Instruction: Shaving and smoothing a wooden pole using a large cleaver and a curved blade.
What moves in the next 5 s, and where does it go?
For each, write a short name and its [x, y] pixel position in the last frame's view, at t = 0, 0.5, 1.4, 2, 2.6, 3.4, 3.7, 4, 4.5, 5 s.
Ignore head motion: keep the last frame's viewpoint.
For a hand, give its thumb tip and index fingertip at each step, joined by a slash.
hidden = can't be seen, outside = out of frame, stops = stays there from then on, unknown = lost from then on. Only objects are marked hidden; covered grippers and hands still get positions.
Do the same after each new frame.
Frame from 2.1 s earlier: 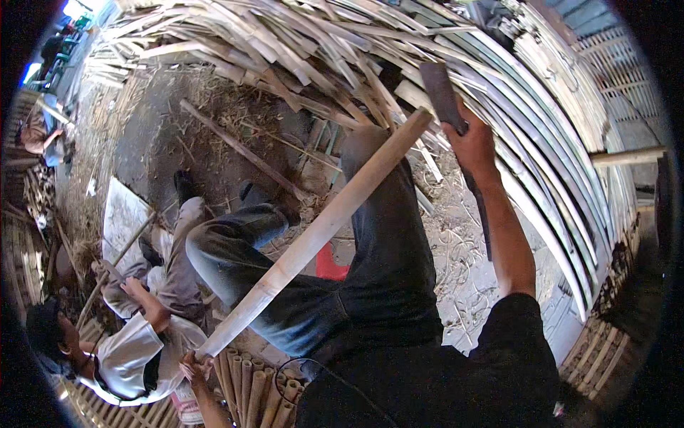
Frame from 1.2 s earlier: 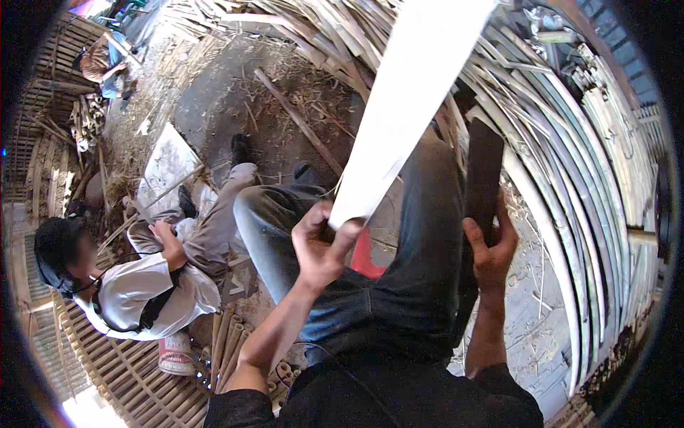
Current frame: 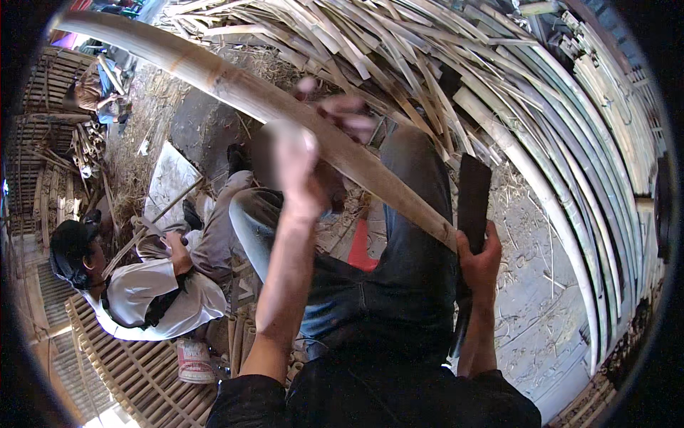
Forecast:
large dark cleaver: [470, 225] [480, 219] [445, 214] [409, 191] [397, 192] [378, 200] [405, 191] [353, 217] [406, 198] [422, 205]
flat bamboo slat: [267, 105] [308, 271] [321, 275] [300, 259] [299, 258] [298, 256] [294, 259] [297, 260] [295, 262] [266, 215]
left hand: [326, 140]/[321, 86] [264, 299]/[272, 277] [309, 303]/[313, 318] [322, 263]/[316, 230] [322, 262]/[317, 228] [323, 261]/[317, 226] [321, 262]/[314, 228] [320, 262]/[314, 229] [318, 262]/[312, 232] [282, 227]/[265, 195]
right hand: [460, 233]/[473, 220] [469, 225]/[482, 212] [433, 223]/[461, 182] [399, 202]/[423, 156] [388, 206]/[405, 159] [379, 217]/[392, 172] [386, 209]/[404, 168] [358, 238]/[363, 193] [392, 215]/[412, 168] [409, 221]/[433, 177]

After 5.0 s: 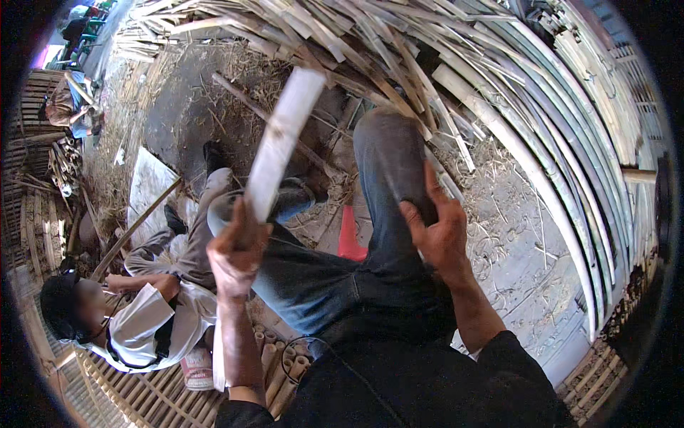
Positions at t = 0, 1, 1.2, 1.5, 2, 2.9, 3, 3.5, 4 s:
large dark cleaver: [413, 193] [442, 189] [450, 189] [461, 192] [469, 170] [434, 232] [440, 223] [336, 306] [263, 369]
red plastic stool: [351, 246] [351, 246] [351, 246] [351, 246] [374, 272] [472, 334] [473, 335] [450, 361] [402, 372]
left hand: [266, 230]/[244, 198] [487, 1]/outside [388, 106]/[381, 75] [200, 273]/[194, 264] [311, 340]/[312, 342] [447, 386]/[453, 384] [459, 389]/[465, 385] [455, 377]/[464, 370] [433, 369]/[442, 361]
right hand: [400, 210]/[422, 162] [432, 198]/[457, 166] [444, 199]/[468, 170] [450, 199]/[476, 169] [459, 185]/[483, 162] [435, 244]/[415, 201] [449, 237]/[421, 196] [343, 313]/[314, 285] [268, 376]/[252, 360]

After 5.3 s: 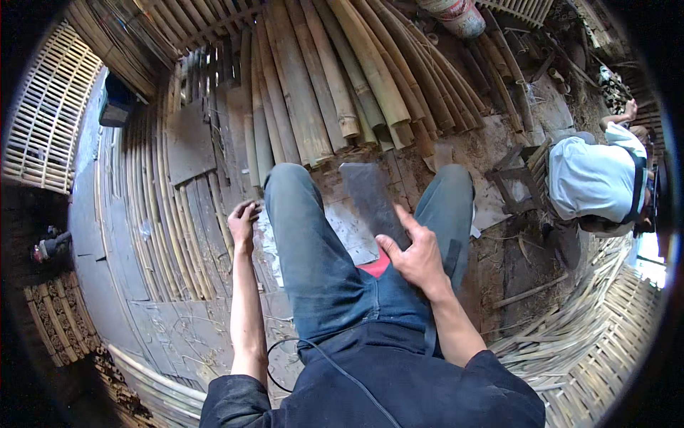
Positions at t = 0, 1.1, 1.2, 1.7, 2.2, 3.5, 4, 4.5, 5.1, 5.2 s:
large dark cleaver: [385, 225] [402, 212] [421, 194] [437, 189] [395, 164] [410, 166] [473, 223] [423, 212] [421, 202] [402, 183]
round bamboo pole: [330, 70] [330, 70] [330, 70] [330, 70] [334, 65] [289, 97] [339, 230] [292, 219] [327, 253] [323, 247]
left hand: [252, 204]/[254, 200] [356, 113]/[332, 109] [352, 119]/[332, 119] [329, 108]/[326, 114] [350, 127]/[339, 132] [290, 138]/[296, 142] [406, 225]/[387, 211] [391, 204]/[380, 187] [329, 259]/[316, 226] [326, 259]/[316, 222]
right hand: [381, 238]/[399, 205] [405, 218]/[407, 210] [415, 200]/[415, 191] [427, 133]/[410, 133] [393, 124]/[385, 134] [401, 119]/[389, 125] [460, 230]/[476, 210] [411, 212]/[442, 175] [416, 205]/[425, 186] [405, 214]/[409, 186]

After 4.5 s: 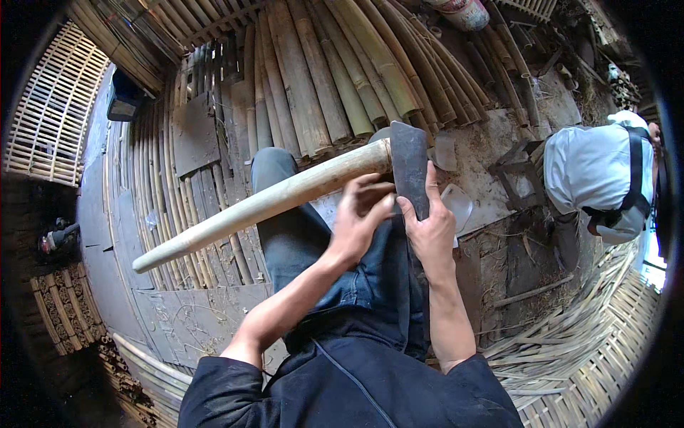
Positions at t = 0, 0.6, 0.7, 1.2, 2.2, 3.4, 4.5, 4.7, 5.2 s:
large dark cleaver: [413, 198] [410, 187] [390, 167] [346, 195] [423, 134] [408, 207] [391, 166] [387, 174] [418, 155]
round bamboo pole: [273, 200] [322, 232] [318, 225] [320, 210] [310, 206] [311, 207] [319, 218] [324, 212] [331, 206]
left hand: [378, 188]/[369, 173] [320, 245]/[308, 212] [317, 245]/[308, 208] [320, 236]/[320, 193] [320, 235]/[320, 189] [316, 231]/[316, 193] [316, 231]/[314, 199] stops
right hand: [400, 197]/[432, 160] [405, 190]/[414, 171] [394, 199]/[397, 171] [359, 220]/[339, 195] [422, 182]/[411, 138] [391, 260]/[387, 229] [389, 188]/[396, 173] [388, 199]/[400, 158] [408, 174]/[436, 138]

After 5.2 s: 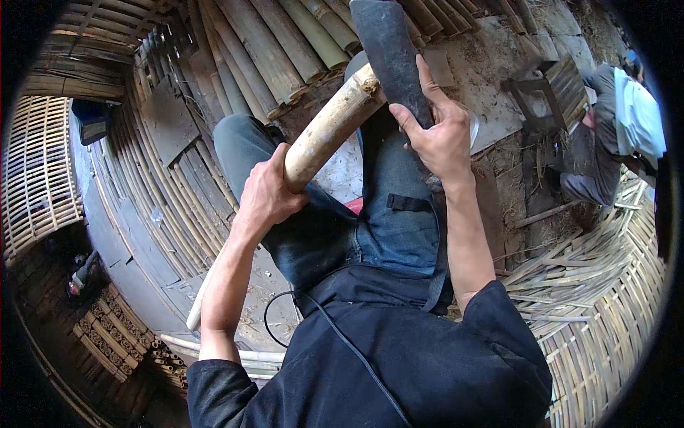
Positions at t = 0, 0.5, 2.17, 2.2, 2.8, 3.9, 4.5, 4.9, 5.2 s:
large dark cleaver: [401, 80] [424, 77] [415, 86] [421, 86] [422, 82] [410, 89] [393, 101] [354, 101] [356, 102]
round bamboo pole: [280, 190] [285, 192] [284, 186] [284, 187] [287, 187] [287, 191] [275, 205] [258, 198] [265, 198]
left hand: [304, 191]/[293, 158] [302, 194]/[291, 160] [303, 191]/[291, 164] [303, 192]/[290, 166] [306, 195]/[290, 165] [300, 199]/[287, 164] [294, 209]/[281, 158] [271, 218]/[257, 163] [293, 199]/[266, 136]
right hand: [393, 105]/[420, 55] [404, 99]/[427, 58] [402, 113]/[429, 66] [401, 116]/[426, 69] [405, 106]/[431, 67] [391, 117]/[416, 69] [384, 127]/[413, 79] [355, 123]/[378, 82] [354, 126]/[367, 69]

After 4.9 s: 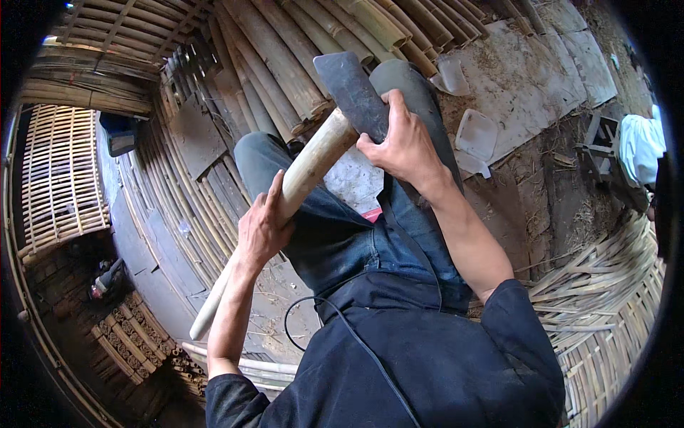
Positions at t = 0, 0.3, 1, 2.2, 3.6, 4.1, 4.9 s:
large dark cleaver: [366, 112] [367, 112] [371, 115] [367, 123] [381, 111] [383, 112] [338, 154]
left hand: [293, 225]/[279, 173] [312, 205]/[286, 147] [337, 176]/[341, 145] [334, 164]/[335, 140] [301, 208]/[286, 176] stops
right hand: [367, 133]/[387, 93] [366, 135]/[375, 82] [368, 133]/[380, 83] [362, 147]/[371, 95] [367, 138]/[381, 81] [376, 134]/[388, 81] [344, 181]/[342, 127]

